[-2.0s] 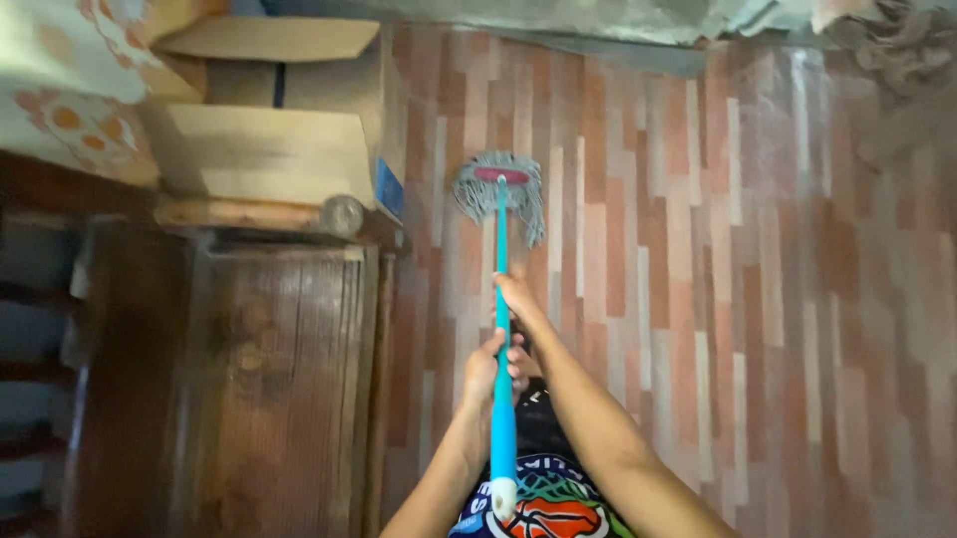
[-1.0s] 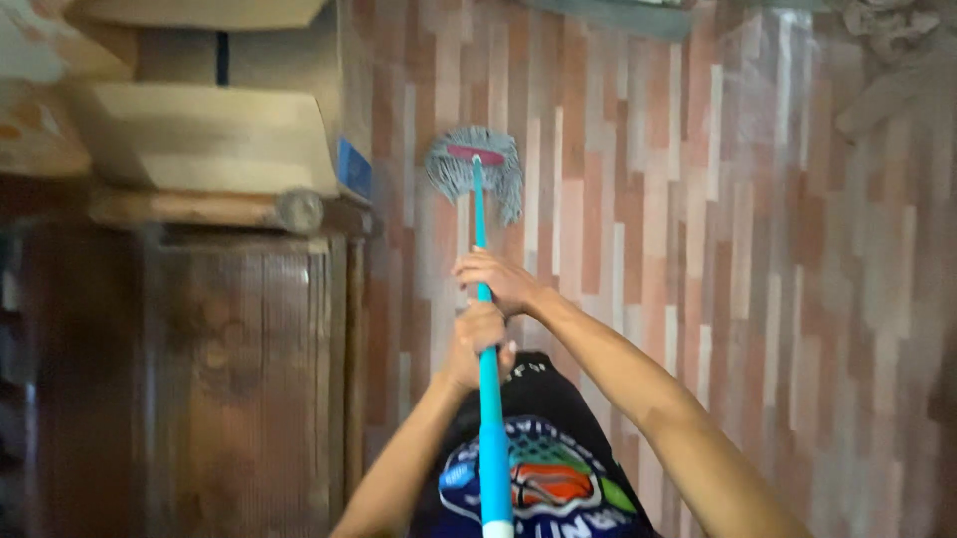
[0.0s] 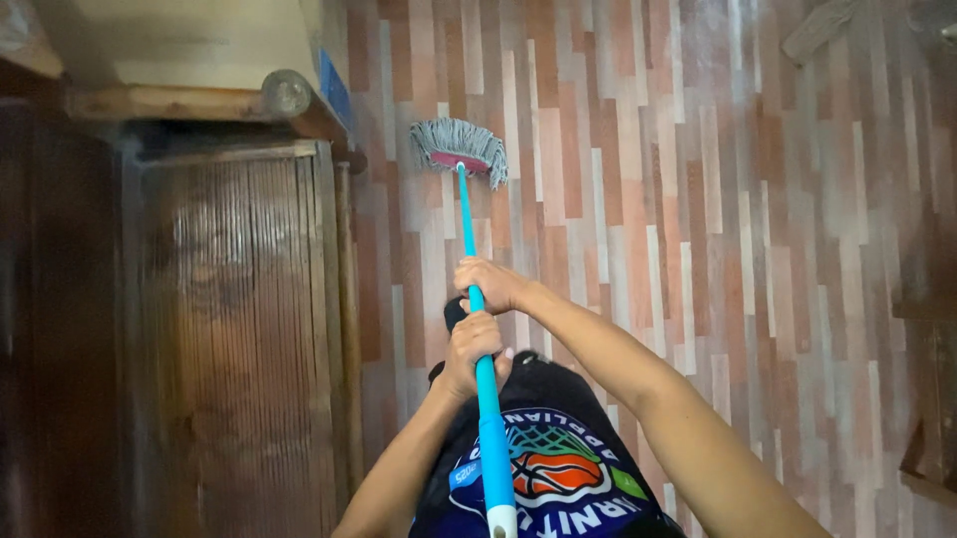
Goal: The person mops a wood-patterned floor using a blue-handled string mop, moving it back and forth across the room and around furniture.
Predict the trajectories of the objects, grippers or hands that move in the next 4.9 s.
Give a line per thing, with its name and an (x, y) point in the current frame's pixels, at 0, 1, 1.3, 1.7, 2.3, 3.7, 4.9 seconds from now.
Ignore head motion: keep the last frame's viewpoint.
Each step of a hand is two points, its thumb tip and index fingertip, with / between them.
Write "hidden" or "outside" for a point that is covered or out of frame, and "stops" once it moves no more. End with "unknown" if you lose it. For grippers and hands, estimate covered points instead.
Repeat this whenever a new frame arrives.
blue-handled string mop: (470, 244) (471, 462) (442, 531) outside outside outside outside
left hand: (516, 346)/(494, 361) outside outside outside outside outside outside
right hand: (458, 308)/(473, 297) (460, 495)/(474, 489) outside outside outside outside outside

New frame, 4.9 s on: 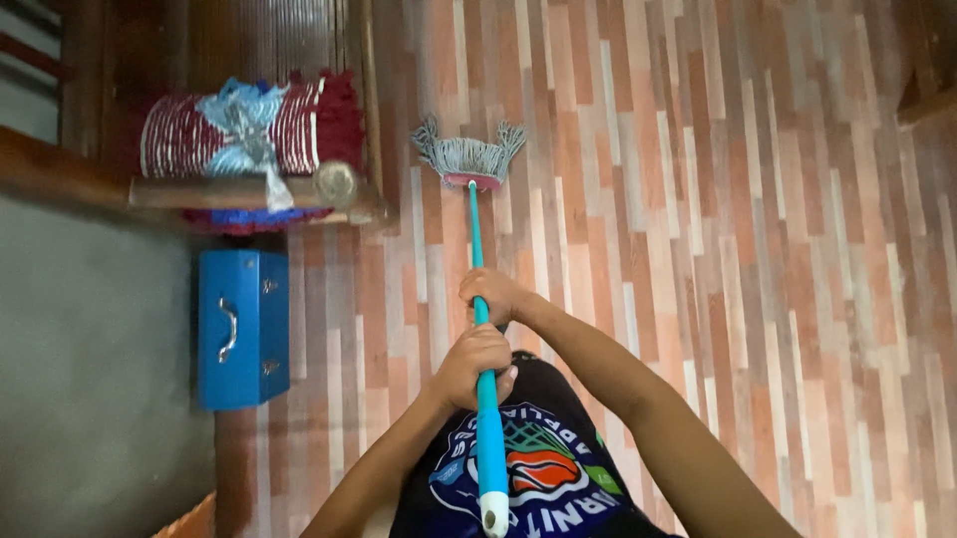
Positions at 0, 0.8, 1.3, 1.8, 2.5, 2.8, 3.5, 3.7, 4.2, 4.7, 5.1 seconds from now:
blue-handled string mop: (477, 256) (460, 448) outside outside outside outside outside outside outside outside outside
left hand: (519, 371)/(494, 376) outside outside outside outside outside outside outside outside outside outside
right hand: (464, 316)/(479, 308) (450, 483)/(469, 471) outside outside outside outside outside outside outside outside outside

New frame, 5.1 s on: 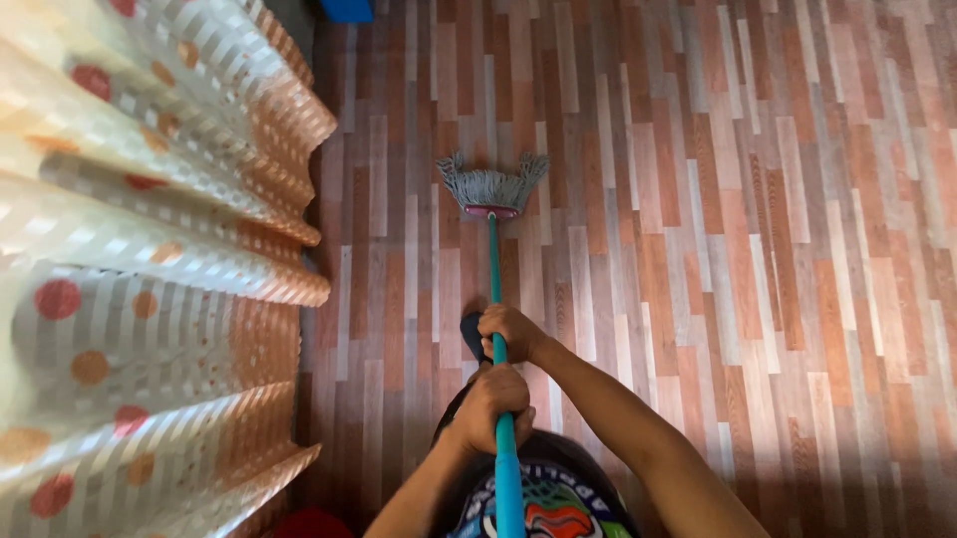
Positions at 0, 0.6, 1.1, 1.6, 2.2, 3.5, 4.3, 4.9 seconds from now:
blue-handled string mop: (495, 290) (479, 362) (366, 446) (326, 441) (321, 317) (301, 38) outside outside
left hand: (533, 410)/(511, 420) (507, 508)/(486, 520) outside outside (308, 433)/(302, 446) (271, 66)/(266, 94) outside outside
right hand: (485, 343)/(499, 341) (467, 408)/(482, 407) (378, 474)/(390, 475) (344, 470)/(358, 469) (333, 365)/(349, 362) (311, 111)/(324, 114) outside outside

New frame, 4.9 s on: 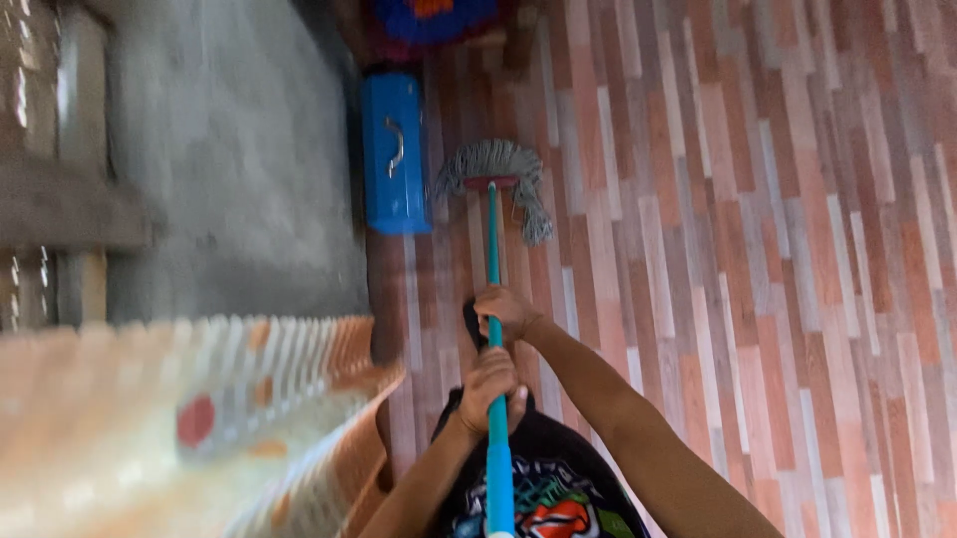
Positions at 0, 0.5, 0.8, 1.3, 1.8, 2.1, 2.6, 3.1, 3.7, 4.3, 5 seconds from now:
blue-handled string mop: (493, 269) (476, 217) (489, 248) (519, 378) (510, 492) outside outside outside outside outside outside
left hand: (526, 386)/(506, 400) (503, 319)/(492, 332) (519, 365)/(497, 374) (558, 529)/outside outside outside outside outside outside outside outside
right hand: (475, 326)/(488, 324) (470, 280)/(476, 279) (477, 305)/(488, 302) (502, 415)/(513, 416) (495, 512)/(502, 518) outside outside outside outside outside outside

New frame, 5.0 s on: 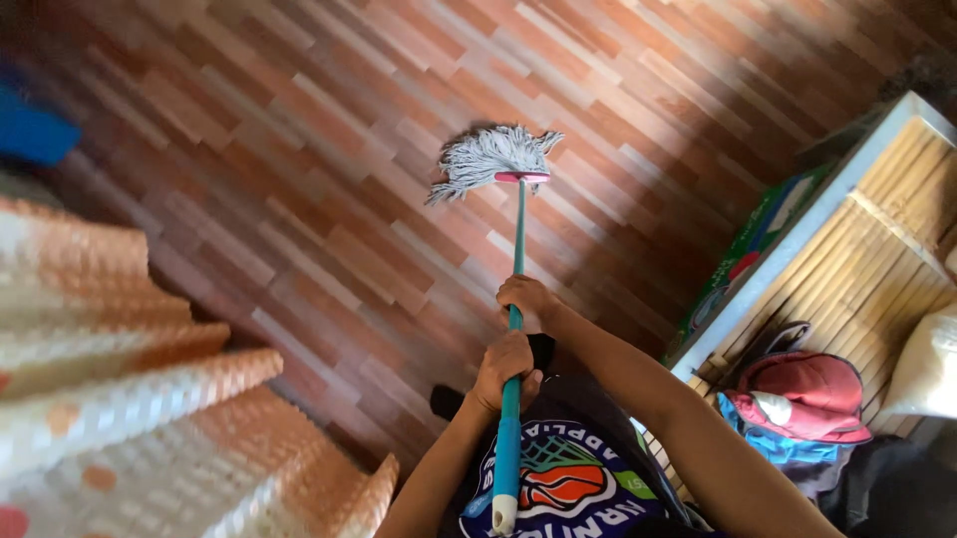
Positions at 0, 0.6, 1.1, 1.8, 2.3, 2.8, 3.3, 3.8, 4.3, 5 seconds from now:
blue-handled string mop: (519, 262) (588, 144) (597, 13) outside outside outside outside outside outside outside
left hand: (543, 369)/(520, 382) (631, 209)/(607, 231) (642, 38)/(621, 61) outside outside outside outside outside outside outside
right hand: (498, 309)/(513, 311) (551, 206)/(560, 212) (570, 100)/(581, 100) outside (663, 30)/(677, 29) (729, 67)/(742, 65) outside outside (739, 49)/(748, 47) (700, 1)/outside

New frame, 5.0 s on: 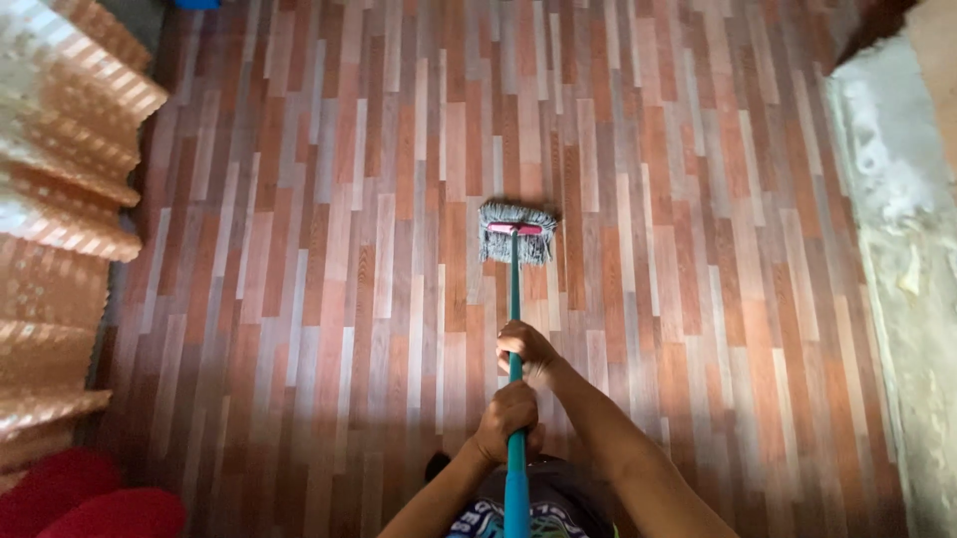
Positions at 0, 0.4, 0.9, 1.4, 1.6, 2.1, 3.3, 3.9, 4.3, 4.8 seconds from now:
blue-handled string mop: (514, 306) (524, 239) (521, 107) (522, 22) outside outside outside outside outside outside
left hand: (541, 419)/(526, 431) (548, 322)/(534, 338) (550, 147)/(537, 167) (550, 39)/(536, 62) (558, 3)/(549, 15) outside outside outside outside outside
right hand: (504, 351)/(508, 359) (504, 290)/(510, 293) (505, 171)/(515, 176) (504, 91)/(516, 95) (513, 60)/(523, 64) outside outside outside outside outside

